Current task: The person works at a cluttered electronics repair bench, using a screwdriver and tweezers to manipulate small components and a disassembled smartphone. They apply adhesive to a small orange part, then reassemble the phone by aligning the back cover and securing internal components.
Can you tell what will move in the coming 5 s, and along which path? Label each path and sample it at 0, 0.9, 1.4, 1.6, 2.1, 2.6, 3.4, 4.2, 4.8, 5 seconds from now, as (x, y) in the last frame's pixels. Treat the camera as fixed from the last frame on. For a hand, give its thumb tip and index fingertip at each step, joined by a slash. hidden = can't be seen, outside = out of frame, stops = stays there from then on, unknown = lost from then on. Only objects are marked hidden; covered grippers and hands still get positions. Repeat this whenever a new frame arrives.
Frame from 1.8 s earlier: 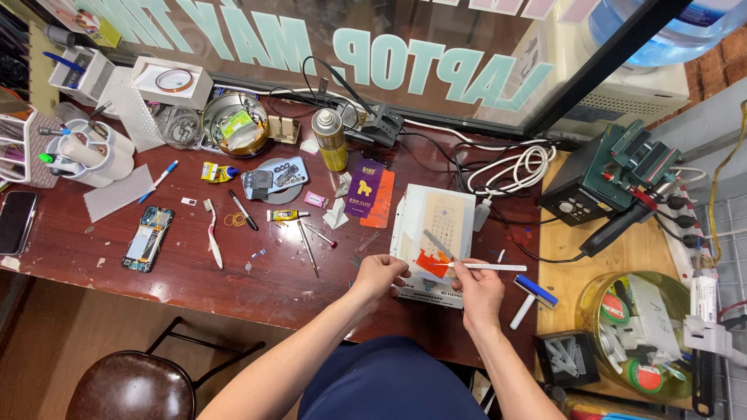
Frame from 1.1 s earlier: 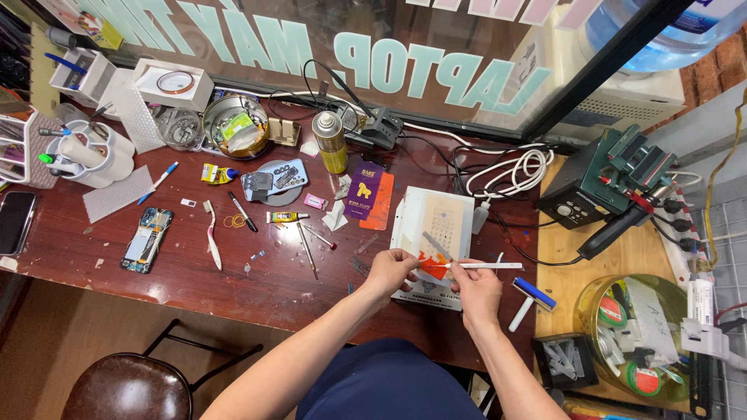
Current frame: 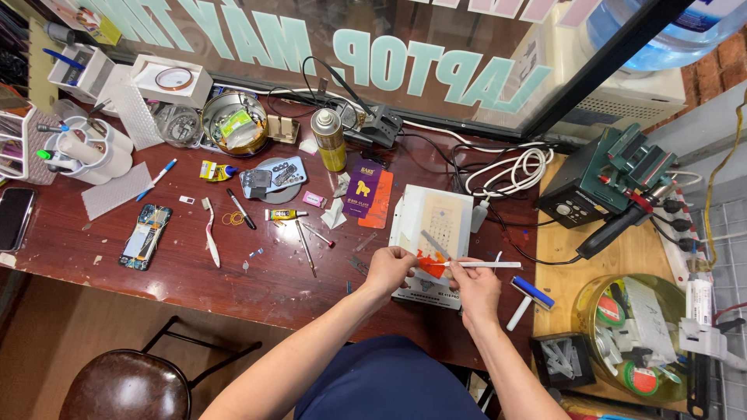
metal tweezers: (479, 265) (487, 259) (480, 246) (476, 245) (474, 246) (474, 248) (473, 248) (453, 250) (445, 244) (464, 234)
right hand: (455, 263)/(456, 260) (464, 257)/(465, 253) (456, 247)/(457, 244) (451, 246)/(453, 244) (450, 247)/(451, 244) (450, 249)/(452, 245) (449, 250)/(450, 245) (430, 260)/(429, 254) (429, 257)/(428, 258) (443, 243)/(439, 238)

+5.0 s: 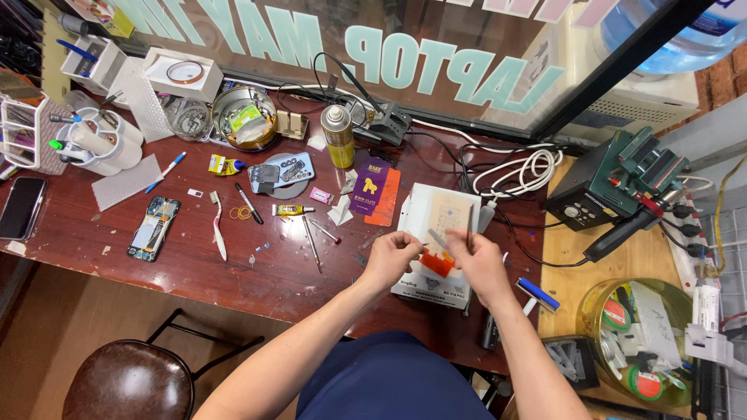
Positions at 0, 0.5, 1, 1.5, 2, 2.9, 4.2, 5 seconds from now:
metal tweezers: (470, 231) (467, 234) (461, 239) (460, 237) (467, 234) (480, 228) (354, 219) (354, 219)
crumpled grey wipe: (349, 181) (349, 181) (349, 181) (349, 181) (349, 181) (349, 181) (342, 177) (320, 206)
tiny phone component: (424, 246) (434, 250) (434, 253) (436, 255) (434, 255) (425, 253) (271, 214) hidden
left hand: (420, 246)/(421, 250) (430, 251)/(429, 254) (432, 251)/(431, 258) (433, 256)/(433, 261) (428, 256)/(429, 256) (423, 255)/(423, 259) (265, 219)/(266, 222) (322, 220)/(331, 216)
right hand: (450, 239)/(445, 235) (443, 252)/(443, 238) (441, 255)/(442, 237) (443, 254)/(442, 239) (443, 254)/(445, 237) (462, 238)/(464, 228) (355, 186)/(359, 178) (340, 215)/(337, 215)

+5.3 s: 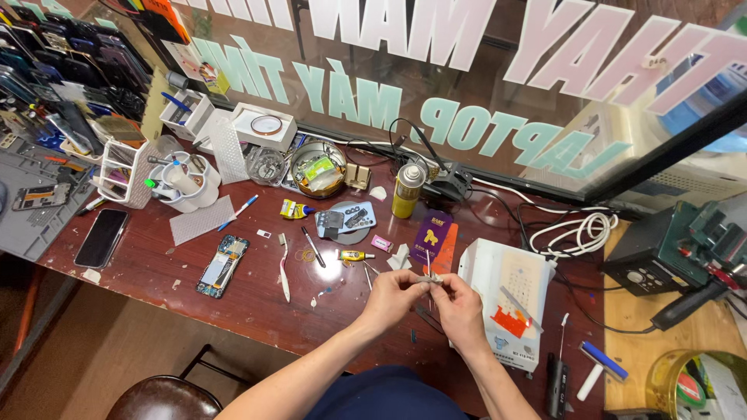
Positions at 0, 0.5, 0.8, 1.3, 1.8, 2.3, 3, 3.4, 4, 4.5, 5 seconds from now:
crumpled grey wipe: (430, 280) (442, 300) (444, 300) (453, 298) (451, 293) (434, 292) (429, 289) (427, 290) (430, 294) stops
left hand: (427, 285)/(428, 286) (433, 296)/(432, 304) (434, 292)/(440, 300) (437, 305)/(441, 300) (440, 298)/(441, 298) (423, 286)/(422, 292) (422, 290)/(420, 296) (420, 289)/(420, 298) (423, 292)/(424, 300) (427, 299)/(429, 293) (425, 293)/(429, 292)
right hand: (434, 286)/(430, 287) (443, 303)/(440, 302) (447, 301)/(442, 302) (459, 297)/(450, 295) (453, 294)/(447, 292) (440, 292)/(435, 286) (435, 296)/(433, 291) (435, 301)/(434, 291) (433, 300)/(434, 296) (437, 299)/(438, 296) (435, 300)/(434, 291)

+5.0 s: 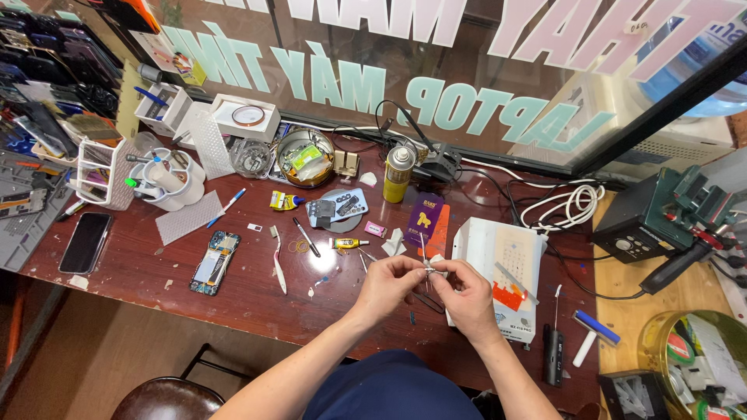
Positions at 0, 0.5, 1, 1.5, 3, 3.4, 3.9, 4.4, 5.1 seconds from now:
orange plastic film: (508, 295) (508, 295) (508, 295) (508, 295) (508, 298) (508, 296) (510, 298) (504, 300) (326, 316)
crumpled grey wipe: (433, 270) (433, 268) (437, 263) (424, 262) (409, 225) stops
tiny phone component: hidden hidden (425, 268) (398, 262) hidden hidden hidden hidden (270, 339)
left hand: (423, 271)/(427, 271) (423, 270)/(426, 268) (420, 269)/(422, 267) (392, 266)/(395, 269) (480, 283)/(479, 284) (486, 288)/(483, 288) (489, 288)/(490, 290) (482, 289)/(482, 291) (262, 349)/(267, 342)
right hand: (434, 277)/(432, 269) (433, 275)/(432, 268) (434, 269)/(436, 258) (422, 262)/(421, 259) (524, 317)/(526, 315) (514, 311)/(519, 310) (518, 313)/(520, 308) (514, 316)/(515, 309) (343, 324)/(344, 316)

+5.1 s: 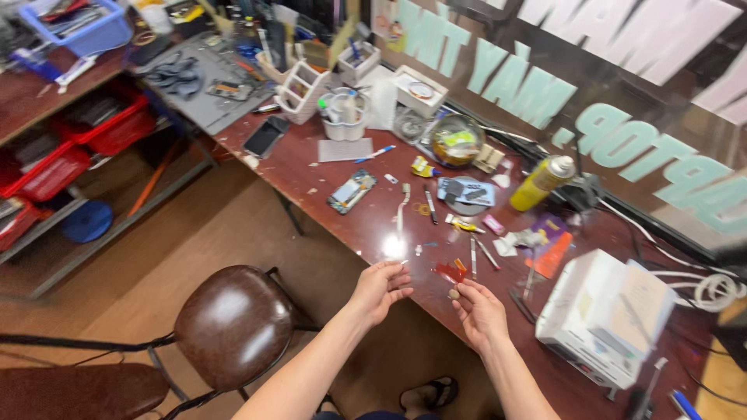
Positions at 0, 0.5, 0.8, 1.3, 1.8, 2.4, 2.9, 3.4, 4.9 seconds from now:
orange plastic film: (451, 272) (332, 243) (334, 221) hidden hidden hidden hidden hidden hidden
tiny phone component: (405, 262) (286, 248) (272, 230) (290, 208) (302, 194) (377, 219) (473, 251) (553, 259) (628, 291)
left hand: (398, 266)/(400, 265) (280, 253)/(285, 253) (268, 234)/(271, 235) (285, 212)/(288, 212) (295, 198)/(300, 198) (365, 232)/(368, 233) (467, 247)/(469, 253) (543, 257)/(546, 264) (622, 284)/(617, 294)
right hand: (464, 286)/(464, 281) (345, 253)/(344, 251) (334, 227)/(334, 228) (342, 213)/(339, 211) (319, 201)/(306, 207) (366, 241)/(374, 227) (477, 255)/(477, 243) (559, 267)/(552, 258) (637, 299)/(639, 293)

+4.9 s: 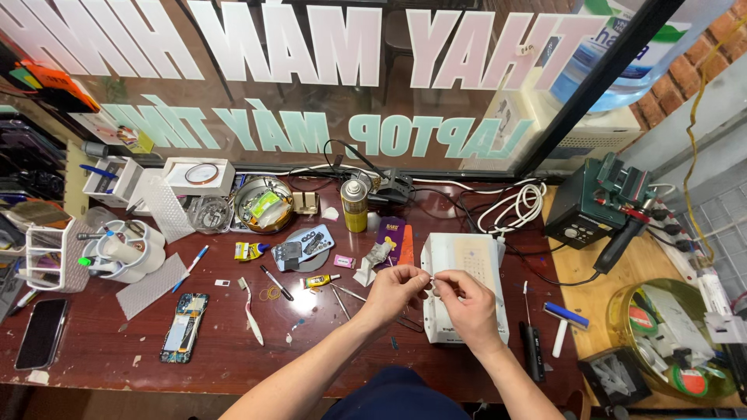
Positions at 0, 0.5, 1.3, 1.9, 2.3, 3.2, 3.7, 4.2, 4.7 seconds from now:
tiny phone component: (432, 279) (440, 276) (394, 282) (360, 302) (342, 292) (366, 291) (377, 294) (373, 298) (385, 306)
left hand: (426, 276)/(429, 283) (434, 273)/(437, 281) (390, 282)/(391, 290) (357, 304)/(357, 307) (332, 293)/(338, 298) (360, 296)/(365, 289) (374, 296)/(375, 297) (370, 298)/(371, 301) (380, 308)/(380, 309)
right hand: (438, 285)/(438, 277) (444, 277)/(444, 275) (400, 285)/(394, 282) (363, 304)/(364, 302) (348, 300)/(348, 290) (372, 299)/(370, 288) (381, 298)/(379, 293) (380, 301)/(377, 296) (476, 272)/(478, 262)

